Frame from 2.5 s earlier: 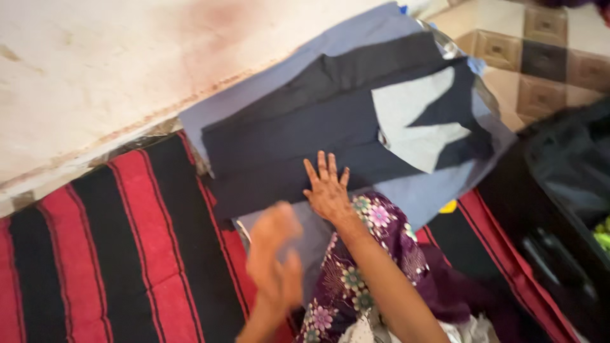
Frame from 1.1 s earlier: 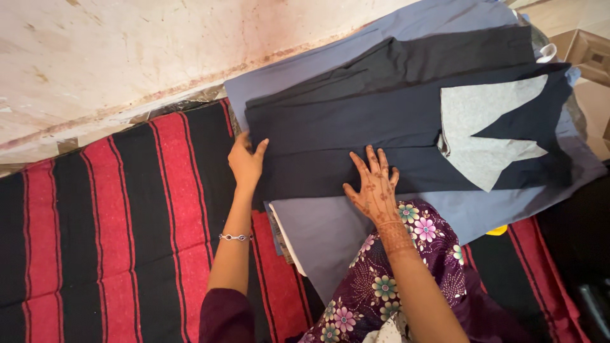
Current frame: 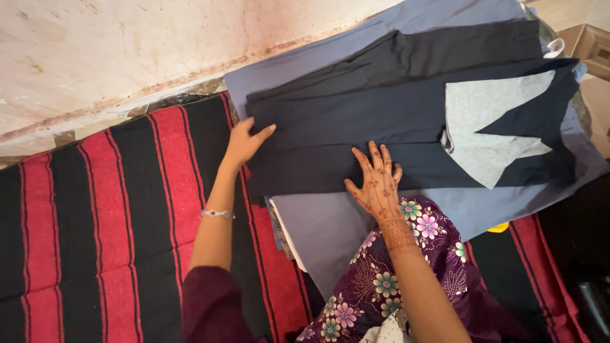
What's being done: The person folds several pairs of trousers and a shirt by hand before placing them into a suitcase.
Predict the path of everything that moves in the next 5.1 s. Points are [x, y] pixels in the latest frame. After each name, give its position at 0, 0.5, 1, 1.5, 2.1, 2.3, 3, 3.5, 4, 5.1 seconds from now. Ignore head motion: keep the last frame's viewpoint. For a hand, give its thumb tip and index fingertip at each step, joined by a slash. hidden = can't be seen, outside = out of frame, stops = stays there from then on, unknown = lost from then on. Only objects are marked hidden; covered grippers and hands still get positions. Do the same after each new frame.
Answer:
navy T-shirt with grey sleeves: [415, 135] [416, 137] [416, 135] [434, 133] [435, 137] [435, 138] [437, 140] [449, 139] [467, 145] [465, 137]
left hand: [273, 129]/[261, 128] [267, 130]/[259, 128] [265, 134]/[258, 119] [332, 130]/[320, 107] [341, 105]/[340, 88] [351, 111]/[351, 101] [353, 109]/[350, 103] [377, 102]/[380, 93] [427, 110]/[432, 102] [380, 154]/[369, 128]
right hand: [347, 183]/[356, 149] [347, 183]/[356, 149] [347, 182]/[357, 148] [369, 161]/[373, 148] [362, 163]/[386, 155] [365, 163]/[373, 158] [370, 163]/[375, 159] [397, 169]/[402, 158] [445, 171]/[451, 166] [406, 191]/[410, 177]

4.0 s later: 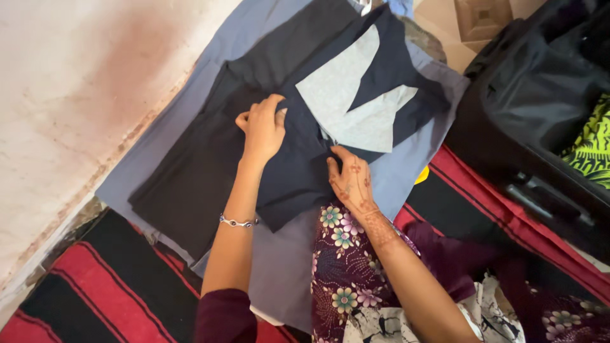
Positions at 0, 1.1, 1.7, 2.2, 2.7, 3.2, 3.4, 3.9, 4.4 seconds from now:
navy T-shirt with grey sleeves: [343, 116] [330, 117] [324, 119] [319, 120] [323, 121] [322, 124] [323, 122] stops
left hand: [284, 112]/[284, 102] [267, 179]/[242, 161] [274, 200]/[263, 180] [284, 223]/[286, 209] [286, 217]/[282, 211] [258, 148]/[249, 130] [247, 131]/[239, 120] [262, 111]/[254, 109] [264, 122]/[254, 114]
right hand: [331, 158]/[335, 149] [309, 198]/[305, 183] [316, 210]/[303, 200] [323, 181]/[315, 158] [316, 186]/[316, 163] [316, 189]/[315, 163] [315, 190]/[316, 164] [319, 174]/[318, 165] [321, 173]/[321, 165]

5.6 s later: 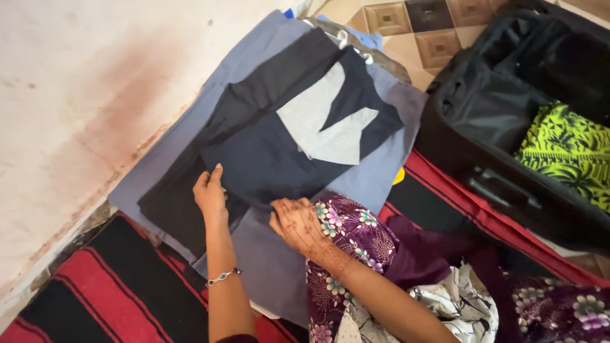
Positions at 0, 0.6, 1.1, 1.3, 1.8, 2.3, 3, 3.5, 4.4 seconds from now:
navy T-shirt with grey sleeves: [303, 138] [357, 115] [338, 110] [341, 111] [342, 115] [342, 109] [341, 110] [395, 119] [347, 110]
left hand: [218, 166]/[216, 182] [327, 66]/[314, 71] [332, 129]/[329, 125] [315, 134]/[301, 132] [318, 132]/[303, 134] [317, 127]/[303, 131] [328, 129]/[306, 130] [395, 150]/[394, 128] [302, 158]/[287, 129]
right hand: [273, 217]/[273, 205] [383, 159]/[383, 140] [388, 133]/[392, 146] [391, 133]/[406, 130] [361, 86]/[375, 78] [373, 71]/[384, 62] [385, 125]/[394, 108] [443, 135]/[419, 123] [374, 87]/[350, 77]

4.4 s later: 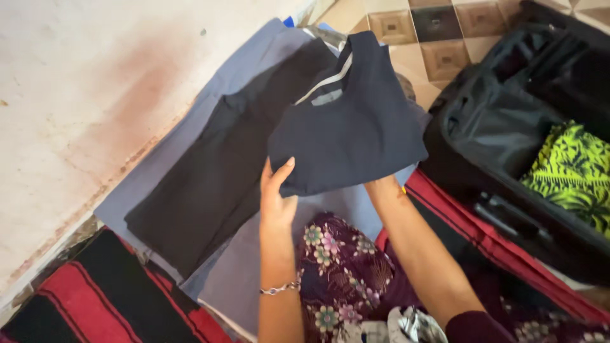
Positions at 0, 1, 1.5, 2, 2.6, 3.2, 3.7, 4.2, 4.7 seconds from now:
navy T-shirt with grey sleeves: [348, 129] [304, 154] [299, 159] [333, 180] [499, 279] [604, 190] outside [528, 212] [528, 211]
left hand: [300, 177]/[285, 148] [270, 178]/[259, 170] [267, 171]/[262, 167] [301, 193]/[293, 182] [466, 236]/[459, 219] [578, 144]/[563, 135] [560, 154]/[560, 142] [483, 207]/[472, 188] [487, 220]/[489, 218]
right hand: [376, 106]/[351, 93] [353, 178]/[363, 170] [342, 163]/[356, 160] [404, 212]/[396, 183] outside/[573, 298] outside outside [567, 256]/[568, 259] [537, 262]/[524, 258]

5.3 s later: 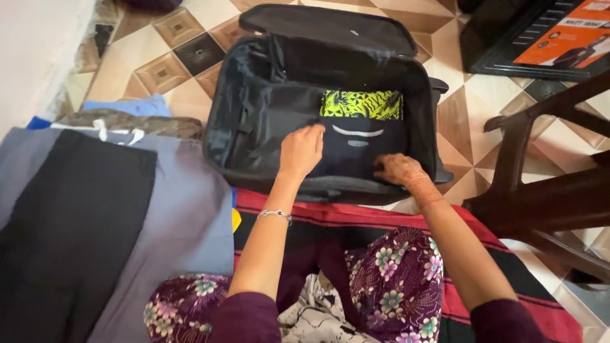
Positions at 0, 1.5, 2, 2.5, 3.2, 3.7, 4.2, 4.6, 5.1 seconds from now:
navy T-shirt with grey sleeves: [357, 151] [360, 132] stops
black trousers: [71, 233] [71, 233] [81, 244] [81, 245] [61, 285] [33, 319] [33, 319] [35, 316] [26, 328]
left hand: [321, 137]/[321, 136] [128, 316]/[97, 317] [55, 320]/[31, 323] [58, 315]/[39, 317] outside outside outside outside outside
right hand: [374, 174]/[376, 168] [187, 272]/[174, 259] [170, 281]/[159, 268] [171, 269]/[165, 265] [174, 270]/[166, 258] [171, 270]/[163, 261] [148, 252]/[153, 226] [132, 193]/[149, 192] [100, 176]/[104, 170]

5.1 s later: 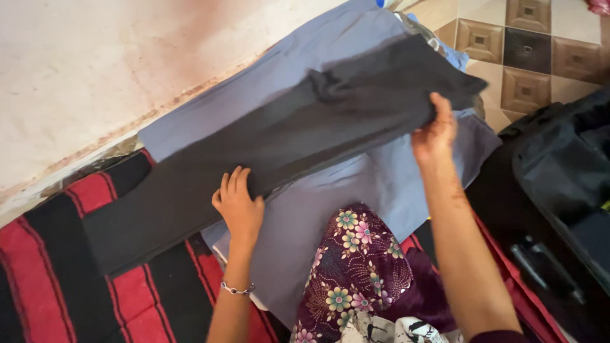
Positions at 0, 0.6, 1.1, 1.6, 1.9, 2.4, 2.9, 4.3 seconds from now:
black trousers: [286, 143] [311, 168] [308, 167] [310, 164] [310, 174] [318, 168] [298, 163] [339, 127]
left hand: [257, 195]/[246, 172] [250, 273]/[243, 249] [187, 264]/[187, 247] [244, 269]/[234, 260] [232, 260]/[229, 258] [208, 241]/[208, 240] [155, 155]/[140, 156] [423, 144]/[427, 115]
right hand: [435, 95]/[433, 91] [450, 159]/[455, 152] [442, 156]/[445, 150] [440, 149]/[445, 153] [443, 148]/[438, 160] [444, 153]/[442, 161] [455, 40]/[450, 37] [442, 144]/[440, 141]

